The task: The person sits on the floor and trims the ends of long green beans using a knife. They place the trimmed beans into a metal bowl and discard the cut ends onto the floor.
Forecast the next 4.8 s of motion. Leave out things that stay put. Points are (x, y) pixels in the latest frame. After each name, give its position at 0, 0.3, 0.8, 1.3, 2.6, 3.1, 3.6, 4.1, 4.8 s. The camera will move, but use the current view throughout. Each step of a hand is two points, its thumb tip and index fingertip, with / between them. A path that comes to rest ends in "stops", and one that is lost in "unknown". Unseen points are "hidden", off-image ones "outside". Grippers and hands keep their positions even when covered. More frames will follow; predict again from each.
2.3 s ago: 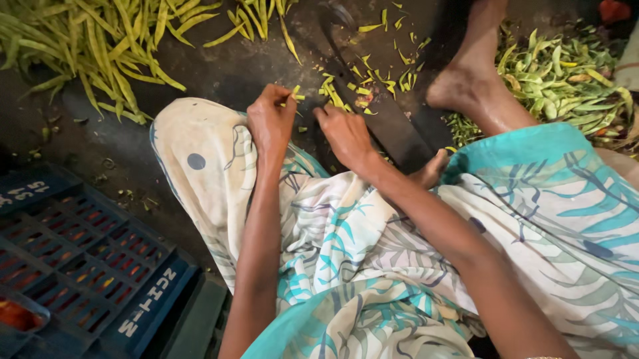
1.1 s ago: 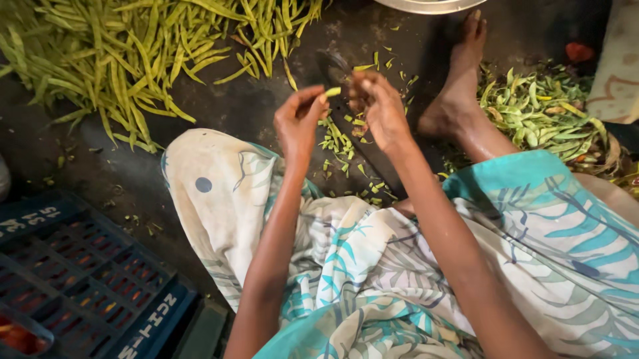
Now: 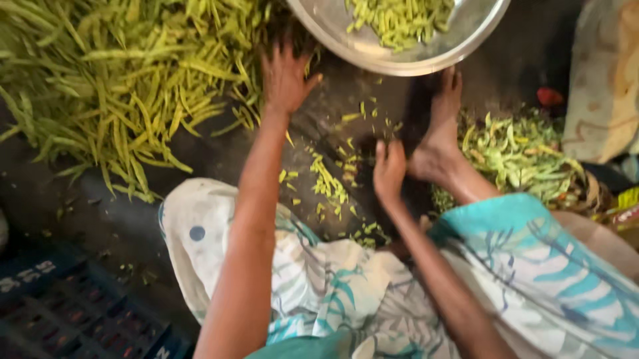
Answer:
bunch of green beans: hidden hidden hidden hidden (203, 134) (254, 145) (250, 154) (247, 151) (244, 172)
left hand: (317, 72)/(308, 43) (287, 68)/(287, 53) (225, 117)/(209, 106) (241, 161)/(194, 129) (212, 138)/(212, 124) (257, 154)/(265, 161) (251, 146)/(262, 150) (245, 143)/(245, 134) (200, 141)/(216, 156)
right hand: (380, 136)/(383, 132) (369, 146)/(373, 142) (368, 149)/(370, 145) (370, 151)/(371, 146) (269, 175)/(262, 167) (269, 151)/(270, 141) (273, 161)/(274, 154) (273, 159)/(271, 162) (256, 175)/(257, 173)

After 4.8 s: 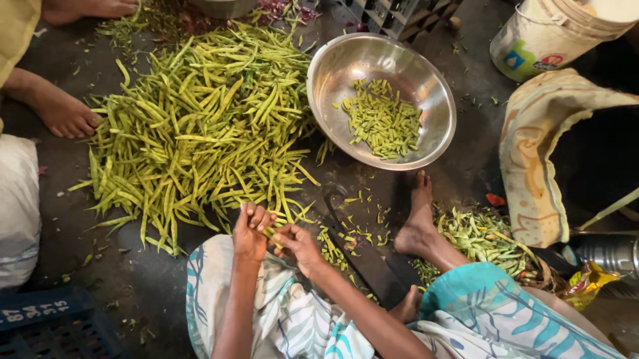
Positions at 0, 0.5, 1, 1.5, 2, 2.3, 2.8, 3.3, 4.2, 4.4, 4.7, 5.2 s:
bunch of green beans: (268, 229) (262, 219) (253, 223) (265, 210) (234, 206) (265, 201) (219, 210) (250, 197) (248, 208) (219, 208) (224, 214) (247, 203)
left hand: (240, 201)/(250, 213) (239, 204)/(246, 199) (238, 210)/(241, 202) (253, 199)/(260, 189) (226, 198)/(220, 186) (263, 204)/(259, 190) (206, 202)/(216, 191) (251, 196)/(246, 184) (240, 201)/(245, 193) (217, 199)/(215, 191) (218, 199)/(218, 191) (246, 195)/(254, 189)
right hand: (276, 234)/(276, 233) (276, 221)/(270, 223) (296, 227)/(295, 217) (298, 211)/(297, 209) (293, 239)/(295, 232) (298, 231)/(301, 227) (282, 217)/(276, 207) (298, 225)/(298, 218) (281, 220)/(280, 213) (288, 231)/(276, 216) (259, 246)/(246, 237) (291, 213)/(290, 206)

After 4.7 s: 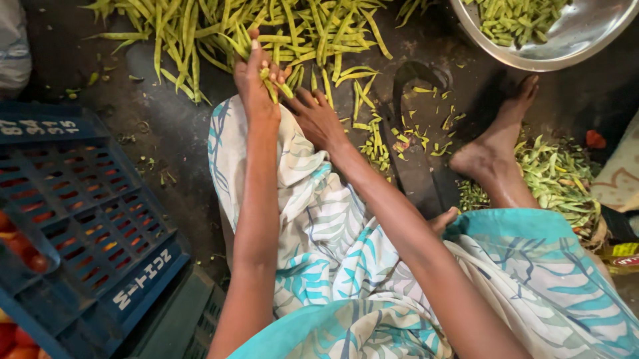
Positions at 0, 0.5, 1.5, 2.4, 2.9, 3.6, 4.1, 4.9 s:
bunch of green beans: (262, 68) (292, 59) (306, 55) (336, 88) (265, 52) (267, 54) (276, 51) (338, 79)
left hand: (256, 43)/(256, 31) (293, 48)/(304, 41) (307, 61)/(308, 47) (337, 110)/(331, 88) (278, 43)/(276, 33) (282, 42)/(277, 28) (292, 42)/(283, 32) (338, 97)/(342, 87)
right hand: (295, 120)/(282, 104) (347, 90)/(347, 80) (346, 104)/(349, 101) (345, 91)/(347, 81) (321, 71)/(317, 33) (358, 108)/(353, 85) (325, 81)/(326, 79) (351, 78)/(352, 79)

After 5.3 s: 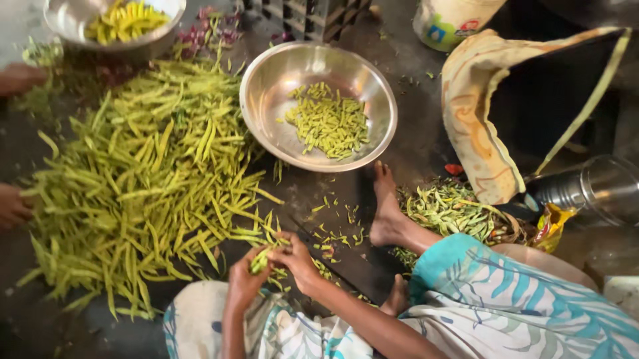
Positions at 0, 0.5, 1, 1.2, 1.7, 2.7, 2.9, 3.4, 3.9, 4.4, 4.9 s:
bunch of green beans: (262, 259) (267, 262) (274, 265) (283, 266) (300, 266) (301, 264) (300, 263) (302, 263) (307, 259) (310, 252) (297, 225)
left hand: (269, 264)/(264, 246) (268, 271)/(263, 250) (276, 267)/(269, 251) (293, 269)/(283, 256) (301, 278)/(312, 280) (303, 278)/(298, 264) (302, 275)/(297, 264) (302, 276)/(296, 258) (296, 268)/(295, 262) (304, 256)/(307, 255) (297, 232)/(287, 226)
right hand: (272, 254)/(275, 239) (271, 270)/(269, 260) (277, 270)/(276, 263) (286, 262)/(284, 258) (315, 254)/(311, 252) (308, 258)/(306, 255) (306, 257)/(305, 255) (308, 254)/(302, 249) (314, 250)/(309, 250) (319, 242)/(318, 239) (306, 216)/(302, 213)

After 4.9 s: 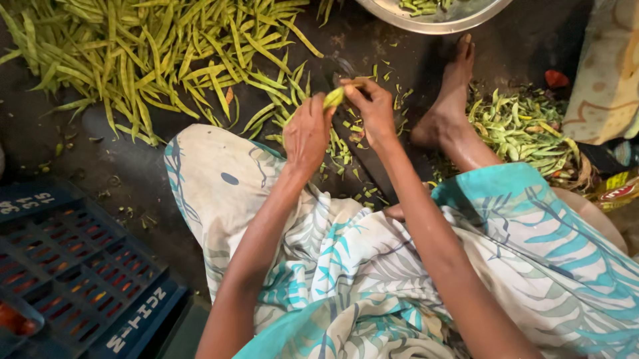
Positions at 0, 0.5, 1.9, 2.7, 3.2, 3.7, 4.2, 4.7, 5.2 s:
bunch of green beans: (333, 98) (328, 84) (312, 74) (348, 111) (331, 86) (331, 89) (306, 88) (331, 107) (340, 103)
left hand: (333, 107)/(323, 96) (327, 92)/(317, 82) (317, 83)/(307, 75) (352, 129)/(339, 111) (332, 90)/(320, 86) (327, 85)/(318, 87) (306, 75)/(299, 77) (319, 105)/(319, 105) (308, 101)/(311, 97)
right hand: (347, 89)/(344, 84) (343, 74)/(341, 65) (335, 70)/(333, 71) (356, 94)/(346, 106) (346, 56)/(343, 71) (334, 56)/(334, 70) (325, 69)/(326, 67) (362, 94)/(354, 107) (354, 76)/(350, 89)

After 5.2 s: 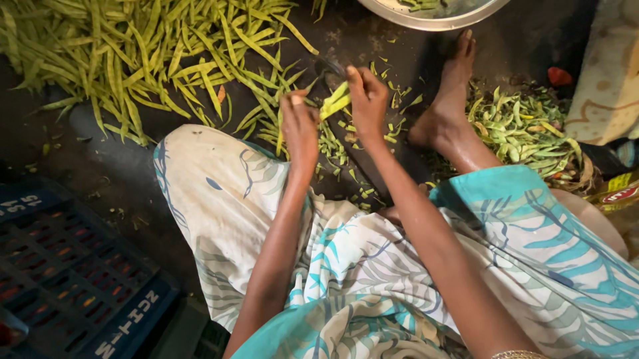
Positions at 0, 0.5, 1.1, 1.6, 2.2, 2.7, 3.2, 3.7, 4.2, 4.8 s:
bunch of green beans: (334, 102) (328, 83) (343, 109) (333, 104) (328, 87) (352, 103) (363, 117) (362, 121) hidden hidden
short green bean piece: hidden hidden hidden hidden hidden hidden hidden (346, 122) (323, 110) (321, 81)
left hand: (302, 100)/(305, 95) (314, 68)/(315, 74) (318, 86)/(316, 83) (298, 93)/(302, 91) (310, 68)/(312, 73) (305, 94)/(312, 103) (327, 107)/(341, 102) (337, 127)/(335, 117) (317, 115)/(314, 110) (314, 85)/(312, 85)
right hand: (349, 73)/(346, 87) (335, 66)/(331, 60) (356, 78)/(351, 91) (344, 81)/(347, 87) (327, 63)/(329, 71) (355, 81)/(350, 96) (373, 97)/(361, 100) (371, 99)/(357, 105) (477, 4)/outside (330, 80)/(329, 75)

